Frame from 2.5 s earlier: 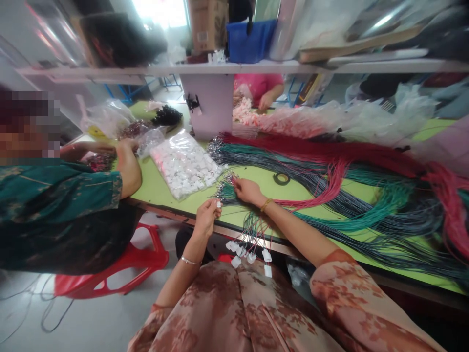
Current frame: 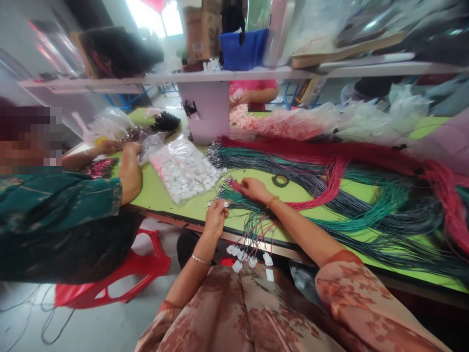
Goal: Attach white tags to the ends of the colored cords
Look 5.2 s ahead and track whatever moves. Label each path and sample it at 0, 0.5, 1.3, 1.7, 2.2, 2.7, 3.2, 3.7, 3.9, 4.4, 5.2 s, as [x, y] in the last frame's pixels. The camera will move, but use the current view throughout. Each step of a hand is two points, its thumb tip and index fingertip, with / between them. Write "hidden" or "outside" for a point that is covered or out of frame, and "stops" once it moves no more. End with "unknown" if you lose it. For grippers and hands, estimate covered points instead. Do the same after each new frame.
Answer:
white plastic connector tag: hidden hidden hidden hidden hidden hidden hidden [202, 187] [215, 197] [222, 203] [220, 204]
left hand: [225, 200]/[223, 203] [225, 201]/[223, 203] [224, 201]/[224, 203] [227, 202]/[228, 203] [229, 207]/[232, 205] [229, 211]/[231, 203] [199, 192]/[204, 188] [202, 186]/[202, 185] [214, 194]/[211, 194] [222, 202]/[220, 200] [220, 203]/[218, 202]
right hand: [241, 187]/[243, 189] [236, 181]/[236, 184] [232, 202]/[236, 205] [232, 202]/[236, 207] [233, 201]/[235, 204] [224, 220]/[224, 220] [222, 202]/[223, 204] [224, 198]/[225, 200] [225, 199]/[228, 203] [226, 204]/[230, 208] [238, 191]/[238, 192]

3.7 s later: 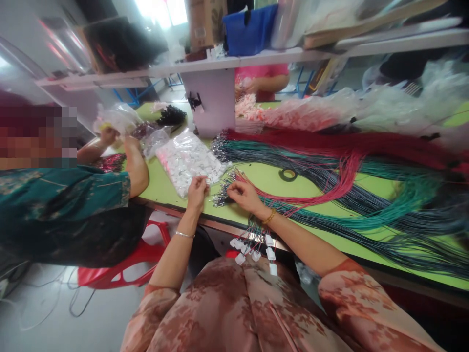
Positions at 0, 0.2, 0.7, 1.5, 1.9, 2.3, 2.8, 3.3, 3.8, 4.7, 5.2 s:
white plastic connector tag: [206, 181] [219, 191] [226, 197] [224, 198] [225, 198] [224, 196] [232, 199] [235, 195] [234, 196] [233, 195] [237, 197]
left hand: [206, 181]/[206, 179] [218, 188]/[215, 188] [226, 196]/[224, 194] [224, 197]/[222, 197] [225, 195]/[224, 195] [224, 194]/[223, 194] [233, 196]/[231, 195] [235, 193]/[232, 194] [234, 194]/[232, 194] [234, 191]/[232, 191] [239, 195]/[236, 195]
right hand: [228, 193]/[229, 194] [229, 193]/[232, 197] [230, 198]/[234, 202] [243, 185]/[242, 187] [229, 182]/[231, 184] [235, 196]/[236, 198] [239, 200]/[240, 203] [248, 177]/[249, 181] [249, 171]/[249, 173] [241, 193]/[244, 196] [240, 196]/[243, 200]

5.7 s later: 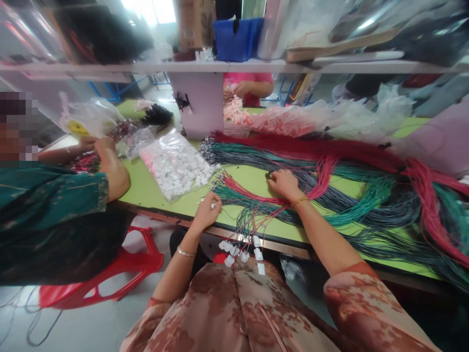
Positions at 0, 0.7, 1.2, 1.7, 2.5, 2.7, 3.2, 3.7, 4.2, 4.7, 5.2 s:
black tape roll: [272, 177] [232, 199] [231, 205] [233, 203] [242, 206] [244, 207] [265, 175] [261, 179] [264, 179] [269, 181] [269, 181]
white plastic connector tag: hidden hidden hidden hidden hidden hidden hidden [218, 206] [221, 209] [227, 212] [220, 218]
right hand: [269, 179]/[273, 180] [233, 198]/[237, 206] [230, 203]/[234, 209] [231, 208]/[234, 211] [229, 237]/[233, 241] [240, 201]/[241, 206] [265, 178]/[269, 171] [256, 179]/[254, 176] [263, 180]/[266, 176] [231, 207]/[228, 209] [236, 219]/[239, 224]

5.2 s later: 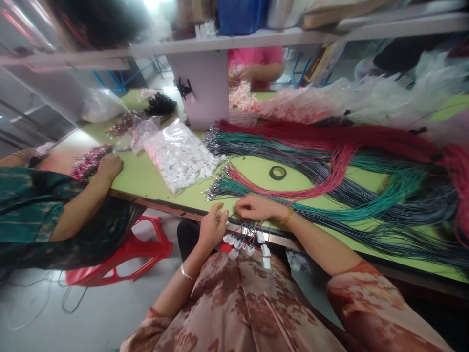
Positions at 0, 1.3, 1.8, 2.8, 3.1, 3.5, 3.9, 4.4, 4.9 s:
white plastic connector tag: hidden hidden [209, 192] [219, 202] [221, 202] [219, 195] stops
right hand: [240, 213]/[244, 217] [225, 191]/[224, 192] [218, 193]/[219, 195] [226, 191]/[226, 194] [234, 179]/[235, 179] [234, 177]/[235, 176] [216, 177]/[217, 179] [226, 193]/[229, 196] [224, 197]/[227, 200]

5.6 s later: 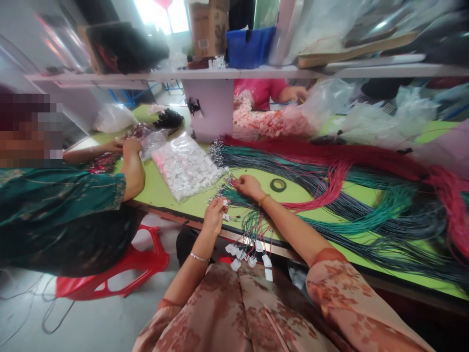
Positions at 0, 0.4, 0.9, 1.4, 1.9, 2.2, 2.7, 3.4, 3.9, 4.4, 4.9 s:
white plastic connector tag: [225, 202] [224, 202] [224, 203] [227, 204] [270, 266] stops
left hand: [224, 198]/[224, 199] [224, 199]/[225, 199] [223, 200]/[224, 198] [227, 200]/[227, 200] [267, 261]/[269, 257] [227, 211]/[230, 207] [205, 185]/[207, 180] [217, 194]/[216, 194] [223, 200]/[220, 200] stops
right hand: [235, 183]/[240, 186] [236, 182]/[237, 186] [233, 202]/[237, 208] [231, 205]/[235, 211] [230, 206]/[231, 208] [228, 207]/[229, 208] [227, 192]/[228, 194] [224, 199]/[228, 204] [225, 205]/[229, 210] [238, 189]/[239, 191] [237, 190]/[238, 190]

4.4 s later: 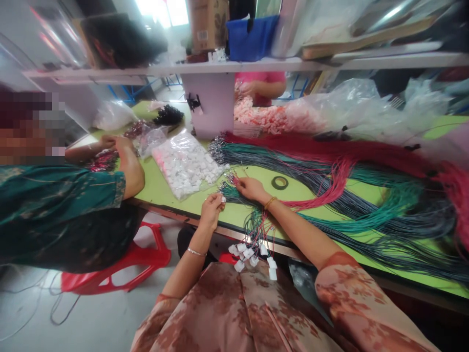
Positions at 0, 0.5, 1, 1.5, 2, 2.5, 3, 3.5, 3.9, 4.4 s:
right hand: [238, 187]/[239, 190] [238, 188]/[239, 188] [235, 183]/[237, 186] [229, 200]/[232, 204] [232, 202]/[234, 206] stops

